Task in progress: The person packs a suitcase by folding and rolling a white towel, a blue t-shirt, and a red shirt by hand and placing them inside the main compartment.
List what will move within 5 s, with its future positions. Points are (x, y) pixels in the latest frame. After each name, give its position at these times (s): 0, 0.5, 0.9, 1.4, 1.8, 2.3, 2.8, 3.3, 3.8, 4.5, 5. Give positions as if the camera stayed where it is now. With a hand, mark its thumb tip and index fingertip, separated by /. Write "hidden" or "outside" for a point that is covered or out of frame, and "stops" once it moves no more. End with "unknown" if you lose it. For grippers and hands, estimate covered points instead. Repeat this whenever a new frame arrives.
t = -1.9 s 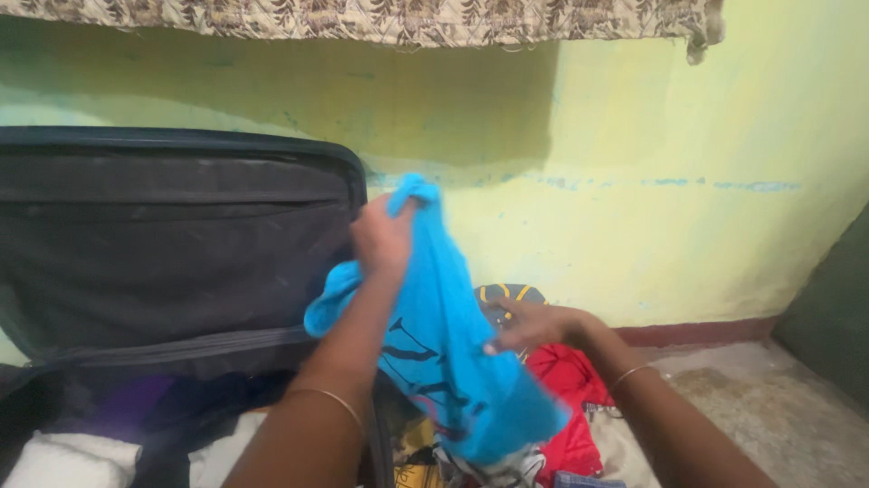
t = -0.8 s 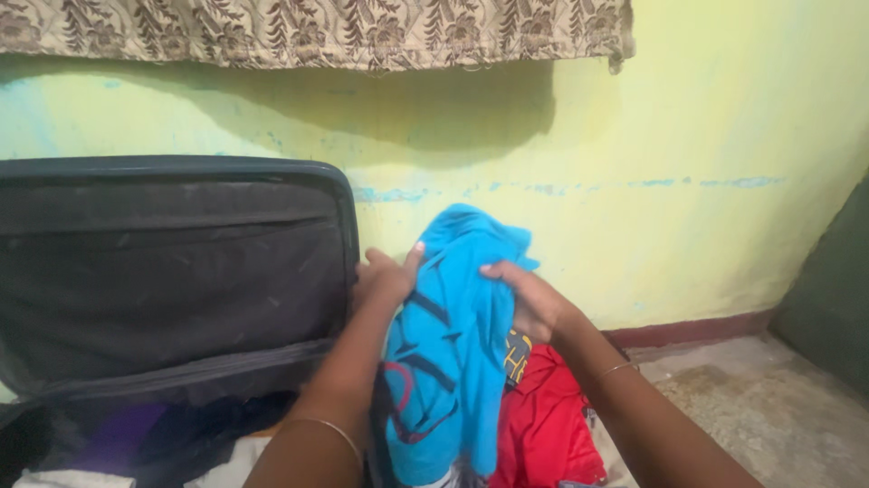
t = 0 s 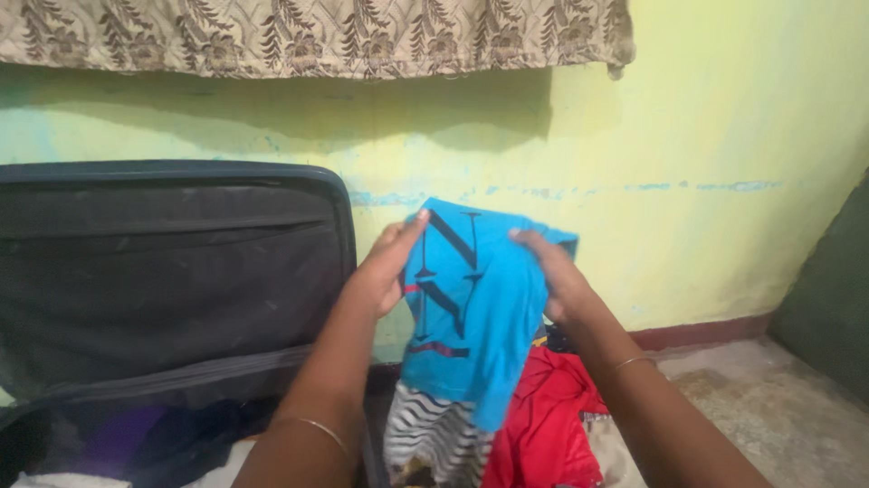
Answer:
blue t-shirt with black letters and striped hem: (468, 332) (474, 343) (468, 345) (467, 339) (471, 333) (481, 330) (479, 320) (478, 315) (473, 338) (457, 332) (461, 343)
left hand: (420, 213)/(423, 221) (456, 272)/(453, 251) (443, 261)/(437, 260) (435, 245)/(396, 227) (442, 254)/(423, 230) (447, 276)/(429, 260) (452, 281)/(454, 242) (431, 263)/(422, 244) (438, 255)/(423, 249) (483, 261)/(481, 271) (514, 255)/(512, 269)
right hand: (508, 234)/(491, 241) (508, 258)/(490, 259) (494, 253)/(479, 261) (492, 264)/(482, 258) (496, 267)/(487, 270) (498, 269)/(500, 259) (498, 297)/(492, 260) (503, 278)/(511, 260) (503, 292)/(508, 262) (494, 271)/(511, 261) (484, 291)/(478, 259)

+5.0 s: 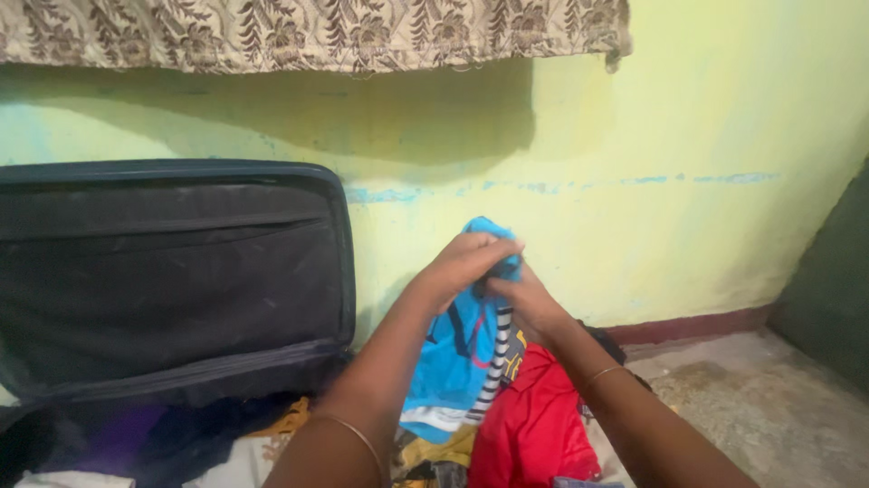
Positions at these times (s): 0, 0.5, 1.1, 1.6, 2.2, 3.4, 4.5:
blue t-shirt with black letters and striped hem: (459, 339) (487, 323) (452, 285) (507, 285) (464, 298) (466, 307) (467, 270)
left hand: (512, 250)/(510, 264) (478, 258)/(477, 263) (421, 207)/(430, 210) (506, 287)/(511, 286) (455, 245)/(458, 254) (463, 262)/(467, 258) (465, 267)/(430, 260)
right hand: (482, 286)/(475, 253) (504, 253)/(491, 240) (471, 310)/(456, 287) (518, 209)/(501, 211) (486, 246)/(473, 245) (501, 267)/(490, 261) (481, 260)/(466, 255)

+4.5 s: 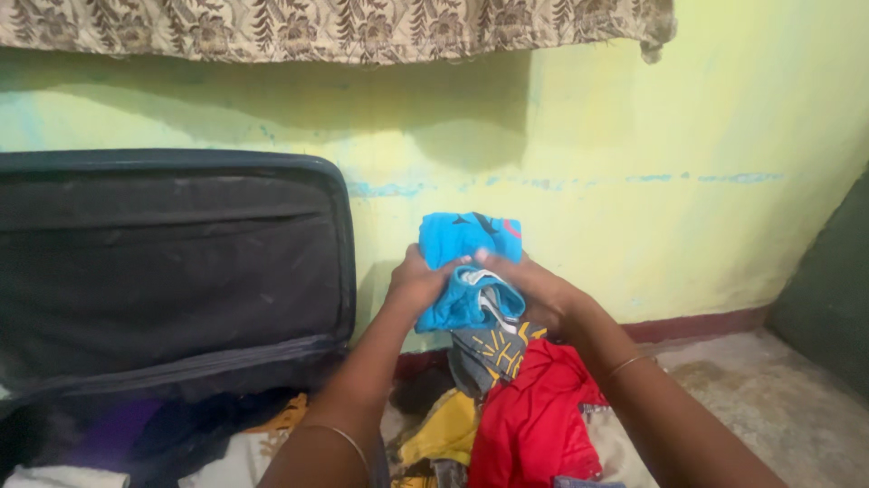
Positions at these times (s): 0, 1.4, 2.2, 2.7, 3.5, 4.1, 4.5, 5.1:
blue t-shirt with black letters and striped hem: (470, 264) (435, 241) (469, 264) (450, 246) (436, 244) (346, 262) (269, 342) (175, 471)
left hand: (467, 261)/(432, 255) (408, 228)/(420, 232) (437, 232)/(453, 240) (436, 245)/(436, 243) (425, 239)/(415, 239) (316, 228)/(320, 242) (235, 304)/(254, 320) (123, 414)/(138, 445)
right hand: (484, 254)/(469, 249) (470, 233)/(483, 214) (488, 263)/(475, 258) (480, 247)/(479, 241) (462, 225)/(454, 220) (383, 258)/(372, 242) (298, 302)/(309, 300) (193, 426)/(242, 399)

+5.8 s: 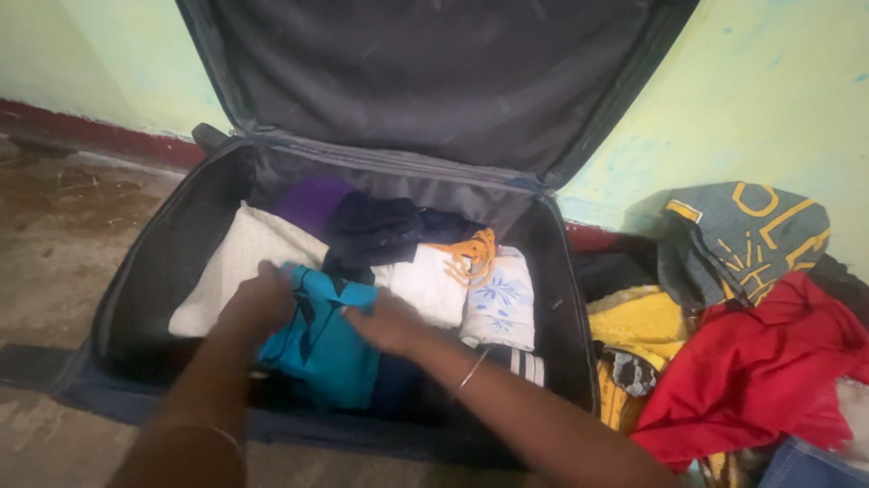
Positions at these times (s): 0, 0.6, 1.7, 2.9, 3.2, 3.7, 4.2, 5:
blue t-shirt with black letters and striped hem: (323, 336) (334, 348) (317, 306) (317, 306) (317, 306) (317, 306) (317, 306) hidden
red garment: (754, 373) (754, 373) (754, 373) (724, 368) (851, 313) (821, 247) (823, 300) (725, 265)
left hand: (288, 282)/(277, 285) (333, 267)/(321, 266) (594, 151)/(572, 164) (737, 349)/(724, 282) (796, 183)/(783, 155) (722, 75)/(728, 69) (773, 251)/(774, 178) (663, 181)/(616, 171)
right hand: (341, 313)/(368, 301) (346, 293)/(356, 257) (698, 158)/(676, 165) (769, 316)/(755, 317) outside (740, 241)/(735, 196) (821, 168)/(793, 170) (832, 157)/(818, 148)

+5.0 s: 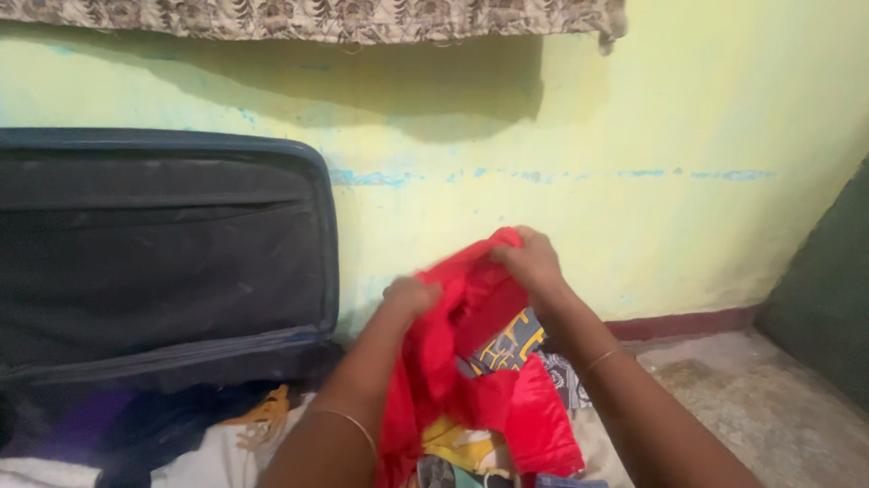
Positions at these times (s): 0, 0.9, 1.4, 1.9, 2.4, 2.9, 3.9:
red garment: (448, 346) (454, 357) (442, 352) (473, 340) (448, 321) (475, 262) (496, 307)
left hand: (436, 281)/(410, 281) (457, 277)/(440, 249) (436, 243)/(422, 227) (485, 248)/(447, 236) (439, 187)/(427, 181) (360, 157)/(366, 148) (297, 216)/(305, 216)
right hand: (492, 252)/(489, 246) (497, 293)/(487, 287) (488, 318)/(502, 309) (515, 216)/(529, 202) (464, 271)/(471, 224) (509, 250)/(479, 255) (516, 274)/(494, 291)

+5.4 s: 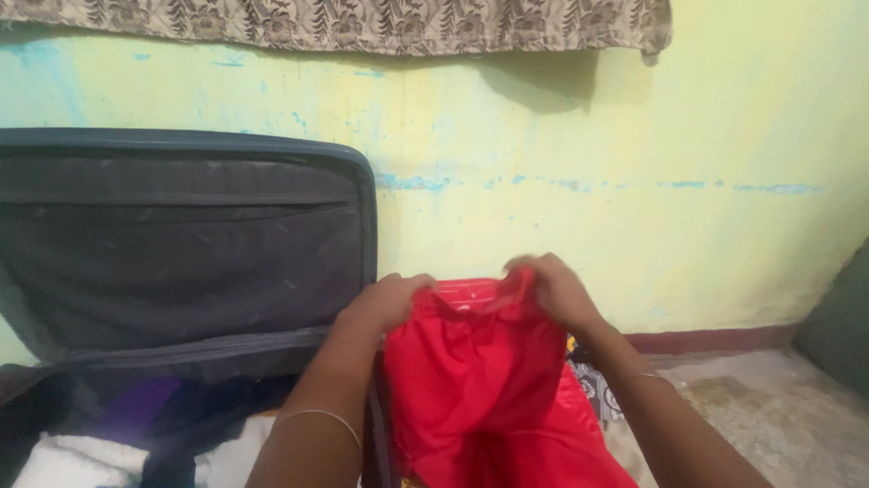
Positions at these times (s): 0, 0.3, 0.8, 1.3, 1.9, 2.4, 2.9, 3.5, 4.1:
red garment: (478, 386) (479, 395) (495, 378) (504, 391) (483, 389) (475, 387) (505, 324) (526, 383) (500, 355)
left hand: (414, 300)/(428, 287) (411, 293)/(417, 286) (450, 280)/(438, 263) (488, 248)/(474, 246) (432, 225)/(409, 222) (405, 206)/(389, 206) (339, 225)/(331, 225) (493, 324)/(485, 282) (423, 247)/(425, 244)
right hand: (543, 283)/(517, 258) (528, 306)/(506, 299) (559, 274)/(558, 264) (492, 267)/(516, 234) (477, 313)/(475, 289) (453, 340)/(459, 326) (508, 292)/(506, 277) (498, 291)/(498, 289) (519, 324)/(514, 319)

